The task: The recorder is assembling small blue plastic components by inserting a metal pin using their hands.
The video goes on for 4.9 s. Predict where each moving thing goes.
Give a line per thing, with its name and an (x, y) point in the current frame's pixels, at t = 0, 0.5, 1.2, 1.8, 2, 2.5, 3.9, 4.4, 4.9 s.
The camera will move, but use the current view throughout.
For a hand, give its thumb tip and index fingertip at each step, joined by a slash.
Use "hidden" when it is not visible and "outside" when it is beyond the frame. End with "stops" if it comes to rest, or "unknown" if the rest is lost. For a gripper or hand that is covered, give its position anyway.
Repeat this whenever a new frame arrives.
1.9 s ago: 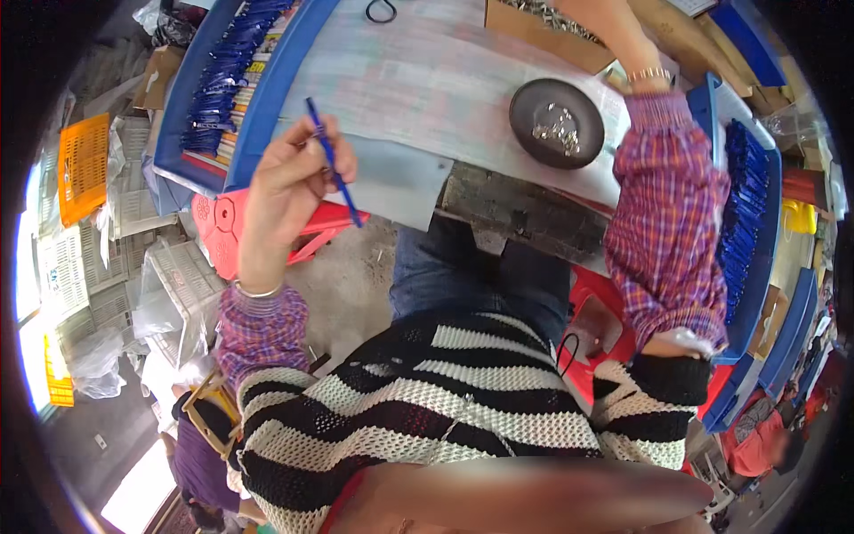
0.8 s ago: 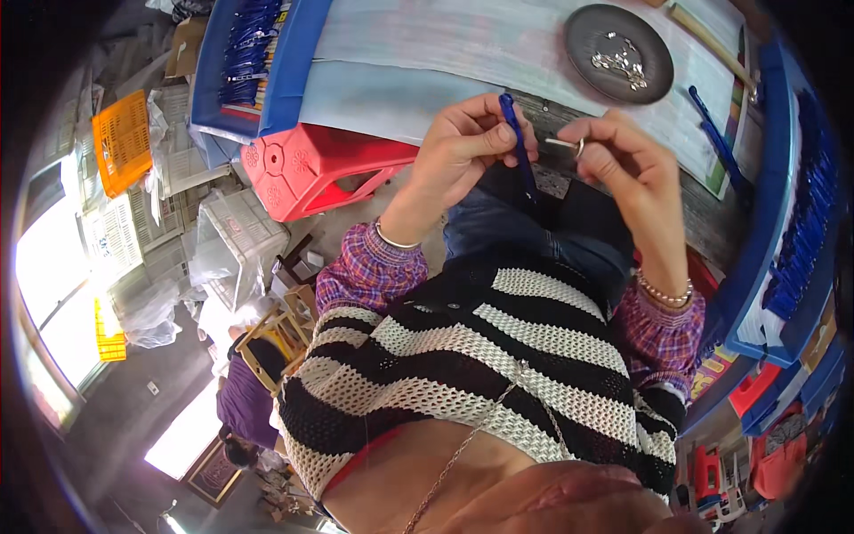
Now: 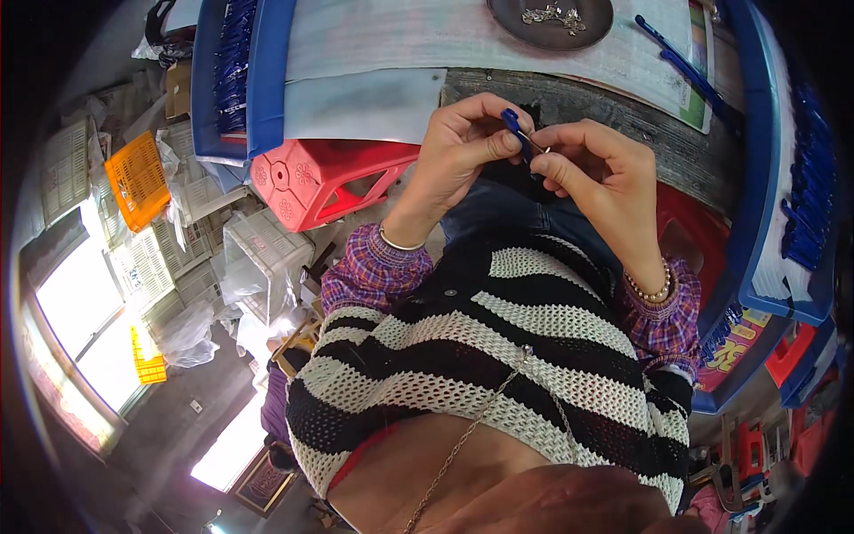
blue plastic pen-shaped piece: (522, 139) (509, 125) (511, 134) (513, 105) (539, 181) (505, 136) (511, 118) (519, 131) (525, 127)
small metal pin clip: (535, 144) (517, 134) (525, 145) (526, 142) (527, 141) (528, 139) (523, 133) (529, 135) (535, 138)
left hand: (518, 141)/(516, 122) (506, 132)/(501, 114) (509, 143)/(506, 122) (509, 120)/(504, 105) (532, 161)/(530, 143) (491, 119)/(503, 112) (512, 124)/(504, 108) (519, 139)/(513, 118) (525, 141)/(517, 119)
right hand: (542, 159)/(537, 141) (531, 160)/(534, 143) (532, 163)/(531, 144) (532, 135)/(529, 119) (549, 176)/(549, 166) (544, 150)/(544, 137) (541, 149)/(541, 140) (541, 151)/(540, 137) (542, 165)/(545, 148)

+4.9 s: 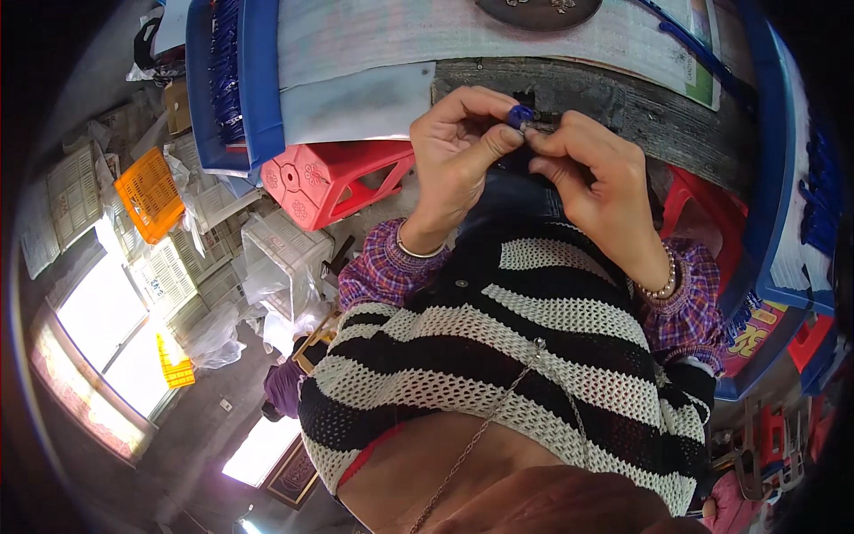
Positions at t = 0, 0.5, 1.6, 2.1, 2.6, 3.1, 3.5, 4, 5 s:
blue plastic pen-shaped piece: (518, 117) (507, 130) (520, 127) (531, 112) (500, 127) (517, 130) (521, 124) (496, 127) (496, 125)
small metal pin clip: (530, 128) (555, 118) (535, 139) (533, 136) (532, 133) (530, 144) (528, 139) hidden hidden
left hand: (519, 132)/(509, 110) (490, 115)/(499, 101) (517, 136)/(514, 117) (535, 130)/(526, 111) (501, 117)/(491, 93) (519, 142)/(513, 119) (525, 141)/(515, 120) (483, 113)/(475, 91) (481, 115)/(480, 93)
right hand: (540, 156)/(541, 138) (561, 133)/(548, 107) (548, 154)/(543, 132) (549, 147)/(545, 129) (553, 142)/(555, 126) (542, 155)/(542, 136) (544, 164)/(542, 148) (395, 368)/(391, 345) (454, 335)/(440, 319)

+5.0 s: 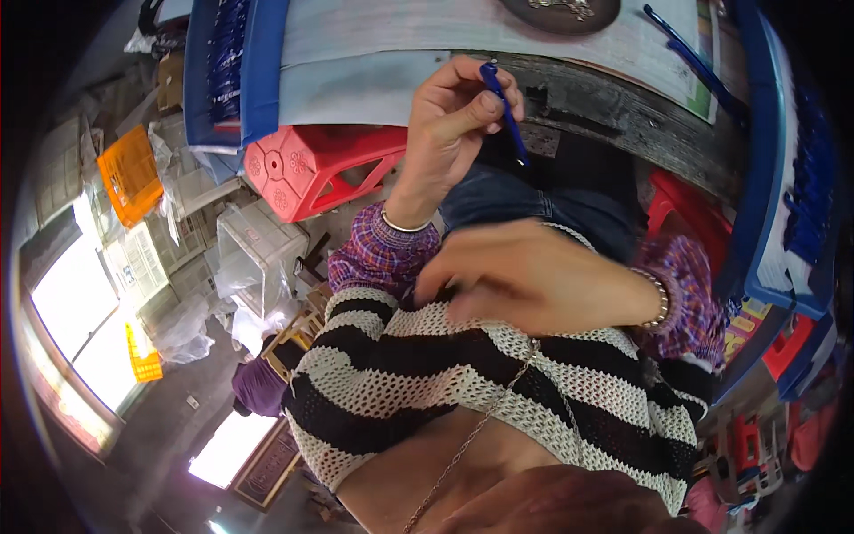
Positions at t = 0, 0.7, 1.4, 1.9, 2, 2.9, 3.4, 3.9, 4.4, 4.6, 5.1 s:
blue plastic pen-shaped piece: (507, 115) (541, 136) (542, 137) (547, 125) (546, 124) (553, 156) (552, 157) (539, 170) (547, 177) (541, 172) (532, 153)
small metal pin clip: hidden (572, 131) (554, 149) (555, 139) (554, 139) hidden hidden hidden hidden hidden (579, 143)
left hand: (495, 103)/(493, 83) (533, 132)/(534, 112) (540, 146)/(536, 125) (555, 148)/(538, 134) (554, 145)/(538, 132) (553, 145)/(549, 107) (549, 151)/(544, 113) (542, 177)/(547, 129) (535, 165)/(541, 140) (538, 162)/(541, 139) (524, 129)/(532, 108)
right hand: (460, 322)/(444, 307) (582, 156)/(577, 134) (560, 174)/(564, 148) (563, 168)/(568, 151) (562, 168)/(565, 154) (583, 139)/(585, 130) (574, 146)/(579, 135) (573, 147)/(578, 136) (576, 159)/(577, 149) (576, 163)/(577, 151) (579, 163)/(576, 141)

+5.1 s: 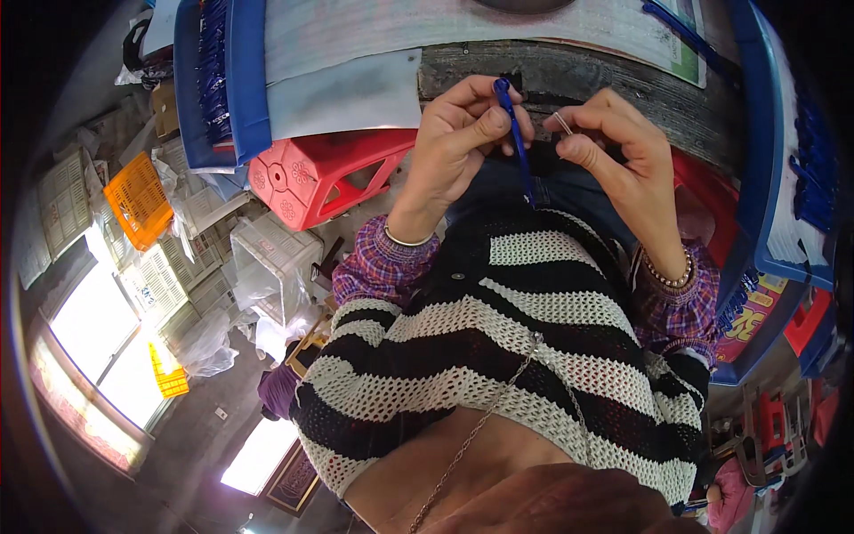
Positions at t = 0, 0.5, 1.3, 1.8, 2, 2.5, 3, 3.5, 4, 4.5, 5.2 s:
blue plastic pen-shaped piece: (516, 139) (524, 133) (525, 114) (536, 106) (535, 114) (511, 119) (532, 129) (531, 112) (524, 130) stops
small metal pin clip: (563, 124) (547, 137) (535, 127) (544, 121) (547, 119) (558, 137) (538, 133) (538, 132) (558, 130) (560, 131) (541, 142)
left hand: (504, 116)/(512, 94) (508, 123)/(515, 107) (537, 131)/(520, 121) (536, 123)/(531, 105) (535, 128)/(531, 105) (504, 103)/(502, 88) (530, 133)/(524, 109) (536, 129)/(526, 104) (515, 123)/(514, 102) (519, 130)/(520, 107) (529, 137)/(524, 119)
right hand: (566, 144)/(561, 123) (560, 151)/(551, 126) (546, 150)/(551, 135) (549, 135)/(553, 128) (549, 142)/(553, 137) (565, 157)/(562, 153) (548, 150)/(548, 138) (546, 159)/(551, 146) (564, 144)/(556, 120) (567, 148)/(563, 119) (551, 162)/(554, 140)

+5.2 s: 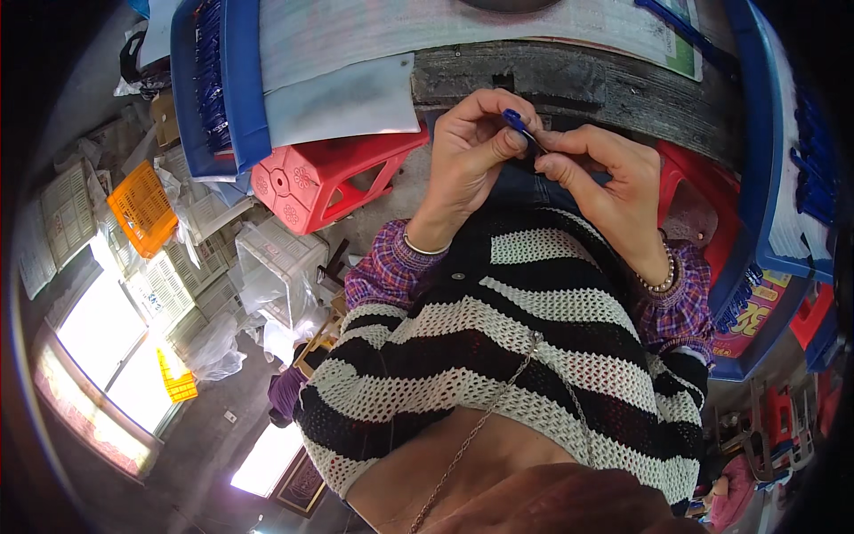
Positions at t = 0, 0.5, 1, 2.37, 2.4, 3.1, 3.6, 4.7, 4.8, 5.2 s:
blue plastic pen-shaped piece: (522, 129) (530, 113) (537, 145) (525, 110) (524, 107) (526, 126) (502, 120) (510, 129) stops
small metal pin clip: (535, 143) (542, 129) hidden hidden hidden hidden (576, 131) (526, 146) (526, 146) (520, 140)
left hand: (522, 139)/(517, 121) (534, 130)/(520, 119) (537, 129)/(535, 94) (532, 151)/(521, 117) (532, 149)/(521, 115) (524, 147)/(527, 136) (485, 109)/(499, 92) (506, 140)/(510, 120) (508, 144)/(511, 120) (521, 146)/(510, 122)
right hand: (545, 164)/(548, 140) (551, 154)/(552, 143) (561, 131)/(561, 118) (553, 158)/(550, 146) (552, 159)/(550, 147) (561, 166)/(545, 145) (565, 157)/(555, 129) (536, 164)/(530, 140) stops

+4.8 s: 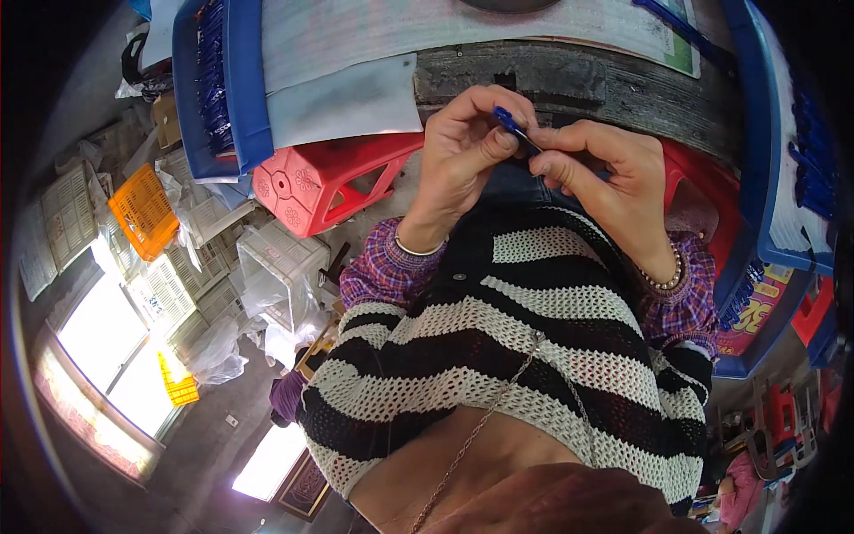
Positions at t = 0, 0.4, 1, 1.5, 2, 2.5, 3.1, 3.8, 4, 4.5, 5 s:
blue plastic pen-shaped piece: (514, 128) (511, 124) (513, 114) (516, 114) (523, 113) (535, 117) (539, 121) stops
small metal pin clip: (530, 143) (523, 138) (525, 133) (527, 133) (531, 133) (542, 131) (545, 134) (542, 137) stops
left hand: (512, 141)/(514, 118) (525, 143)/(514, 119) (523, 141)/(510, 116) (522, 141)/(511, 114) (524, 141)/(513, 118) (534, 148)/(523, 121) stops
right hand: (539, 161)/(535, 136) (536, 162)/(533, 135) (539, 157)/(536, 127) (540, 157)/(537, 130) (549, 153)/(549, 131) (559, 142)/(561, 129) (564, 143)/(565, 131) (562, 150)/(561, 136) (560, 151)/(558, 137) stops

